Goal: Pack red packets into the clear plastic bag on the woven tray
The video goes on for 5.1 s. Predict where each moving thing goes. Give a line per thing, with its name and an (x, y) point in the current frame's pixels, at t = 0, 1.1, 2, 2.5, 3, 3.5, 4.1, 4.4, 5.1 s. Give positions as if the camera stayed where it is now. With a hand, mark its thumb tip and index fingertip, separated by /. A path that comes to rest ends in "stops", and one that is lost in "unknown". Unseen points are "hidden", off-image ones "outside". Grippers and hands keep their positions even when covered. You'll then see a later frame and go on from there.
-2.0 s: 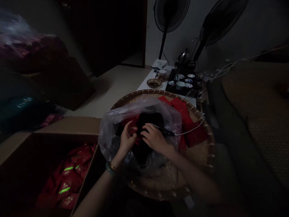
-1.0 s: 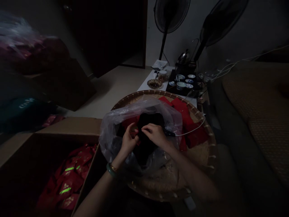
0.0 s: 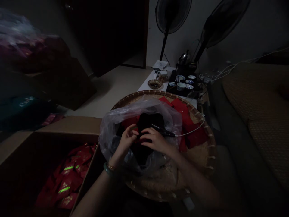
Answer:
red foil packet: (139, 139) (140, 139) (142, 144) (143, 143) (144, 144) (145, 149) (145, 150) (145, 149) (141, 141)
left hand: (139, 135)/(137, 125) (143, 147)/(143, 138) (142, 135)/(141, 136) (140, 135)/(138, 136) (143, 135)/(141, 136) (143, 137)/(142, 137) (153, 152)/(147, 150) (152, 153)/(150, 150) (146, 141)/(145, 137)
right hand: (143, 143)/(140, 139) (145, 135)/(143, 134) (143, 137)/(144, 135) (145, 133)/(145, 134) (143, 136)/(144, 136) (144, 137)/(145, 138) (141, 137)/(145, 140) (141, 138)/(146, 138) (153, 133)/(152, 122)

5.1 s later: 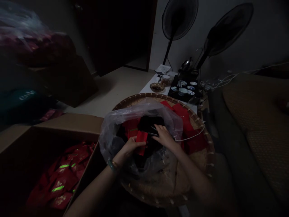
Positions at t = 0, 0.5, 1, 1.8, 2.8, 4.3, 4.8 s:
red foil packet: (141, 143) (142, 140) (149, 142) (150, 145) (149, 143) (145, 144) (133, 135)
black corded heat sealer: (162, 134) (162, 129) (159, 131) (159, 133) (160, 132) (162, 138) (162, 138)
left hand: (147, 143)/(146, 140) (148, 140)/(146, 138) (155, 143)/(153, 141) (157, 146)/(154, 143) (144, 131)/(154, 137) (142, 132)/(144, 134) (126, 135)/(132, 131)
right hand: (153, 136)/(153, 125) (158, 131)/(157, 123) (156, 136)/(154, 126) (155, 136)/(152, 131) (156, 135)/(153, 130) (146, 140)/(147, 138) (152, 132)/(150, 135)

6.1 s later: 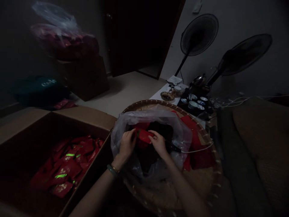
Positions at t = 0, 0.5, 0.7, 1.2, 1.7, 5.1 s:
left hand: (135, 136)/(137, 129) (134, 135)/(136, 129) (136, 136)/(138, 134) (133, 135)/(135, 136) (139, 139)/(142, 136) (157, 143)/(159, 136)
right hand: (149, 136)/(148, 131) (148, 136)/(146, 133) (147, 137)/(145, 133) (147, 137)/(145, 134) (148, 135)/(146, 130) (156, 135)/(155, 135)

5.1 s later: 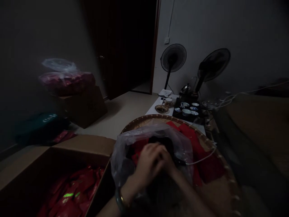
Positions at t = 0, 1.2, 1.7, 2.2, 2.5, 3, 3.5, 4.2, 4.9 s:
red foil packet: hidden (160, 158) (154, 163) (147, 170) (144, 166) (144, 164) (145, 164) stops
left hand: (156, 160)/(157, 152) (142, 155)/(146, 147) (154, 171)/(157, 164) (147, 169)/(149, 170) (143, 170)/(144, 163) (141, 162)/(145, 163) (141, 165)/(147, 159) (141, 165)/(148, 162) (141, 165)/(147, 159)
right hand: (155, 151)/(155, 152) (163, 155)/(163, 159) (156, 174)/(152, 176) (148, 180)/(147, 181) (147, 177)/(147, 178) (146, 168)/(146, 168) (153, 160)/(148, 147) (152, 153)/(149, 149) (152, 153)/(150, 146)

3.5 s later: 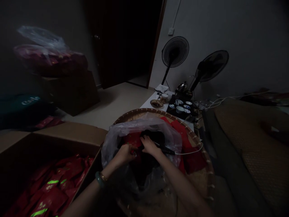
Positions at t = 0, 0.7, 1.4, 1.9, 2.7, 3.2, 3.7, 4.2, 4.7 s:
handful of dark tea leaves: hidden hidden (144, 141) (150, 144) (151, 147) (147, 150) (147, 151) stops
left hand: (132, 156)/(139, 150) (133, 156)/(139, 153) (132, 156)/(139, 151) (135, 155)/(142, 149) (139, 155)/(145, 151) (140, 157)/(142, 154) (139, 154)/(143, 144) stops
right hand: (144, 152)/(140, 139) (144, 145)/(141, 141) (144, 145)/(142, 138) (153, 140)/(150, 139) (150, 155)/(146, 143) (147, 155)/(141, 150) (148, 157)/(142, 151) (148, 157)/(141, 148) (146, 154)/(140, 150)

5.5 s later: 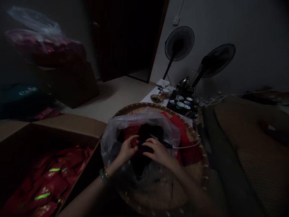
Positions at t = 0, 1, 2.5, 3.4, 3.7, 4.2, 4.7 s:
red foil packet: (137, 148) (141, 146) (142, 152) (144, 148) (144, 150) (145, 150) (146, 149)
left hand: (137, 147)/(139, 137) (142, 156)/(140, 154) (144, 145)/(145, 144) (143, 143)/(143, 142) (144, 144)/(145, 144) stops
right hand: (145, 154)/(142, 146) (144, 149)/(144, 144) (150, 135)/(149, 136) (149, 144)/(148, 143) (147, 146)/(148, 147) (147, 148)/(148, 149) (150, 148)/(149, 146)

